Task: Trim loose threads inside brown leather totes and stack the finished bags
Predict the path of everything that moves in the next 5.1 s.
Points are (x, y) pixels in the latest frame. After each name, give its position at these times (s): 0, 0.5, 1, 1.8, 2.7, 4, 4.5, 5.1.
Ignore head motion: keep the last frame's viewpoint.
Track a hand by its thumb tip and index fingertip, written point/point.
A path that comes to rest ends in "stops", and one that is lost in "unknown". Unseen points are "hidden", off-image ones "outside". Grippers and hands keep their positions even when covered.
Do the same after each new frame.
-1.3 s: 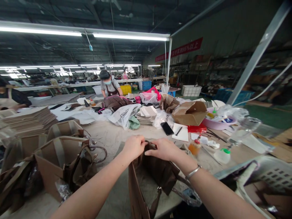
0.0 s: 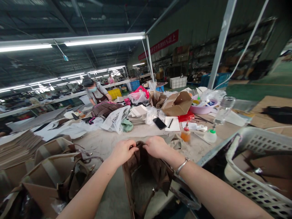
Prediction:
brown leather tote: (146, 179) (146, 178) (144, 176) (148, 214) (152, 206) (157, 204) (150, 203) (146, 201)
left hand: (136, 149)/(135, 150) (135, 147)/(133, 150) (138, 154)/(133, 144) (137, 172)/(137, 145) (138, 167)/(134, 140) (138, 161)/(140, 143) (137, 161)/(138, 142) (131, 164)/(130, 145)
right hand: (143, 146)/(147, 148) (140, 152)/(146, 148) (140, 143)/(142, 145) (148, 159)/(149, 162) (149, 158)/(153, 163) (147, 172)/(145, 155) (142, 159)/(145, 159) (142, 158)/(145, 160)

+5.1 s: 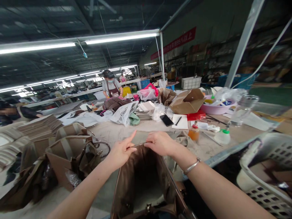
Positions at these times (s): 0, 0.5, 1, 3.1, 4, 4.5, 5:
brown leather tote: (146, 182) (145, 184) (149, 179) (146, 178) (148, 175) (148, 179) (149, 175)
grey-beige cloth: (181, 139) (181, 139) (181, 139) hidden (170, 147) (152, 153) (174, 159)
left hand: (135, 148)/(135, 131) (138, 150)/(133, 128) (142, 145)/(144, 130) (142, 146)/(134, 128) (142, 144)/(139, 131) (140, 144)/(140, 131) (143, 143)/(142, 133)

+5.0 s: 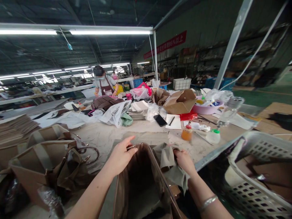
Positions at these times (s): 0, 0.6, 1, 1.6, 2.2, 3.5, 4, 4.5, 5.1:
brown leather tote: (144, 184) (141, 191) (137, 194) (142, 212) (136, 201) (140, 187) (141, 187) (144, 185) (144, 190)
grey-beige cloth: (170, 163) (151, 162) (152, 167) (153, 182) (135, 161) (154, 157) (151, 158) (168, 156) (155, 162)
left hand: (136, 148)/(135, 136) (135, 147)/(137, 137) (127, 150)/(123, 131) (121, 165)/(129, 158) (117, 172)/(126, 159) (137, 150)/(140, 151) (137, 147)/(141, 151) (138, 145)/(138, 152) (138, 145)/(140, 147)
right hand: (174, 150)/(170, 155) (149, 144)/(145, 145) unknown

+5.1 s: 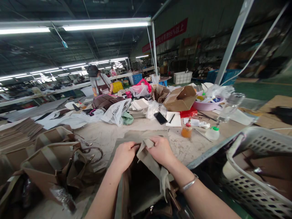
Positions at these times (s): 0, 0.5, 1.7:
brown leather tote: (145, 187) (146, 186) (150, 194)

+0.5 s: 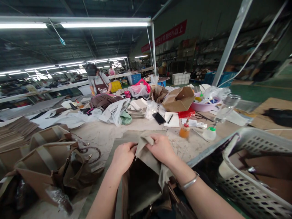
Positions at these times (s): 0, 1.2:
brown leather tote: (145, 186) (149, 194)

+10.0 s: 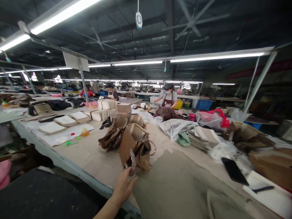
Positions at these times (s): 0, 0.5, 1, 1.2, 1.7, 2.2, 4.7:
brown leather tote: (136, 149) (133, 148) (127, 152) (137, 175) (166, 196) (168, 189) (188, 193)
left hand: (134, 177)/(133, 169) (114, 162)/(117, 163) (93, 131)/(96, 134) (100, 124)/(102, 124) (130, 128)/(129, 128) (138, 130)/(136, 129) (169, 173)/(163, 157)

